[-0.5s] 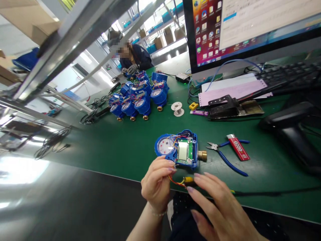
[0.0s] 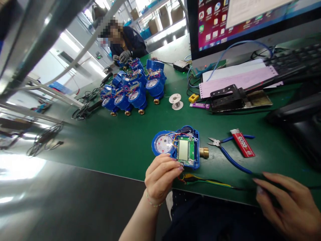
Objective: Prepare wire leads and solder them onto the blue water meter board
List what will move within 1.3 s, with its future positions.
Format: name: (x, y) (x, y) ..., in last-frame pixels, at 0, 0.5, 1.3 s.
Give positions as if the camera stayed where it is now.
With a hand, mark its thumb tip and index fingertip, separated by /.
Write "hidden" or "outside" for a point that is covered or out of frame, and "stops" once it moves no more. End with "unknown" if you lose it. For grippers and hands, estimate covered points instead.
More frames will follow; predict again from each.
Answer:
left hand: (178, 172)/(183, 171) (177, 170)/(182, 170) (180, 162)/(180, 167)

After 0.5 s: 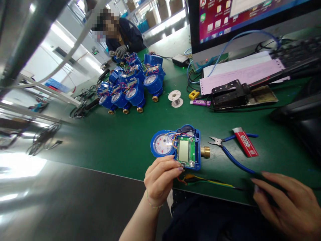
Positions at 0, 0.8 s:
left hand: (177, 173)/(182, 173) (180, 164)/(180, 169)

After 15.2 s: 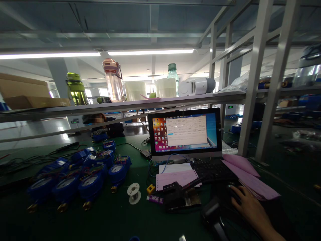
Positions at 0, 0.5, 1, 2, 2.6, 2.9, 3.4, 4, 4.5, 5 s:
right hand: (234, 197)/(231, 188) (234, 197)/(232, 188) (234, 193)/(235, 183) outside outside outside outside outside outside outside

